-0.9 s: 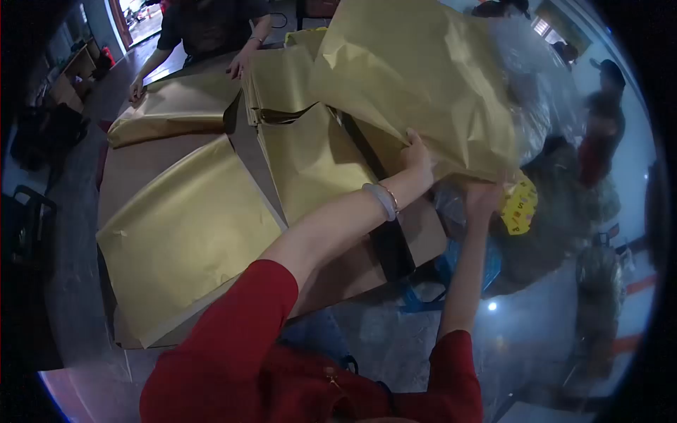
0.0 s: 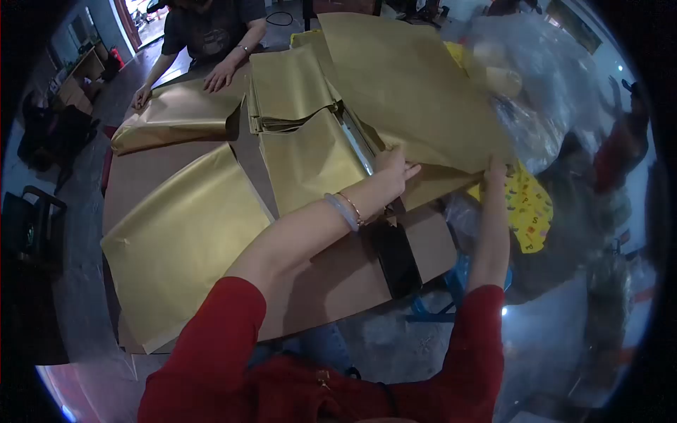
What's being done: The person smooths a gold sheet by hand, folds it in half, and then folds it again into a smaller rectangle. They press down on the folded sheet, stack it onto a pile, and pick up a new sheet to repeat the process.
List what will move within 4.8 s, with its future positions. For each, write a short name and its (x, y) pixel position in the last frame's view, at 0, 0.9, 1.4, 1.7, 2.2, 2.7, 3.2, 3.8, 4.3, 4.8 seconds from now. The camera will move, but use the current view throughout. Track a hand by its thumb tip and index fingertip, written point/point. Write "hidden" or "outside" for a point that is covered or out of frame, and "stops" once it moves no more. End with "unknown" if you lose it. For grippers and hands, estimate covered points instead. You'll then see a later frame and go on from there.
large gold paper sheet: (413, 93) (410, 102) (409, 101) (409, 103) (409, 108) (391, 95) stops
left hand: (402, 143)/(404, 144) (420, 180)/(417, 181) (416, 175)/(418, 179) (418, 181)/(419, 185) (416, 190)/(418, 197) (428, 266)/(433, 267) (386, 331)/(395, 329) (164, 341)/(153, 331) (147, 336)/(132, 327) (157, 338)/(148, 322)
right hand: (485, 153)/(495, 150) (477, 163)/(497, 154) (477, 156)/(500, 152) (482, 163)/(493, 155) (421, 159)/(422, 140) (413, 156)/(417, 139) (414, 156)/(417, 140) (298, 275)/(291, 263) (220, 297)/(209, 285) (222, 293)/(208, 282)

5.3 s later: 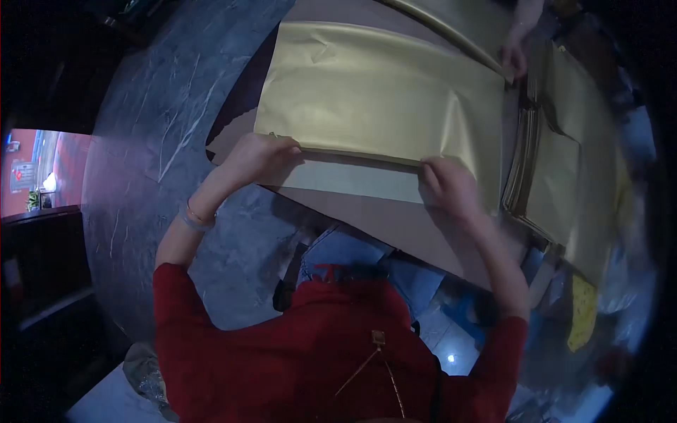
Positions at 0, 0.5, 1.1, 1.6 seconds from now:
large gold paper sheet: (381, 93) (382, 97) (392, 109) (383, 100)
right hand: (428, 172)/(427, 161) (450, 189)/(444, 169) (495, 193)/(493, 175) (400, 198)/(397, 185)

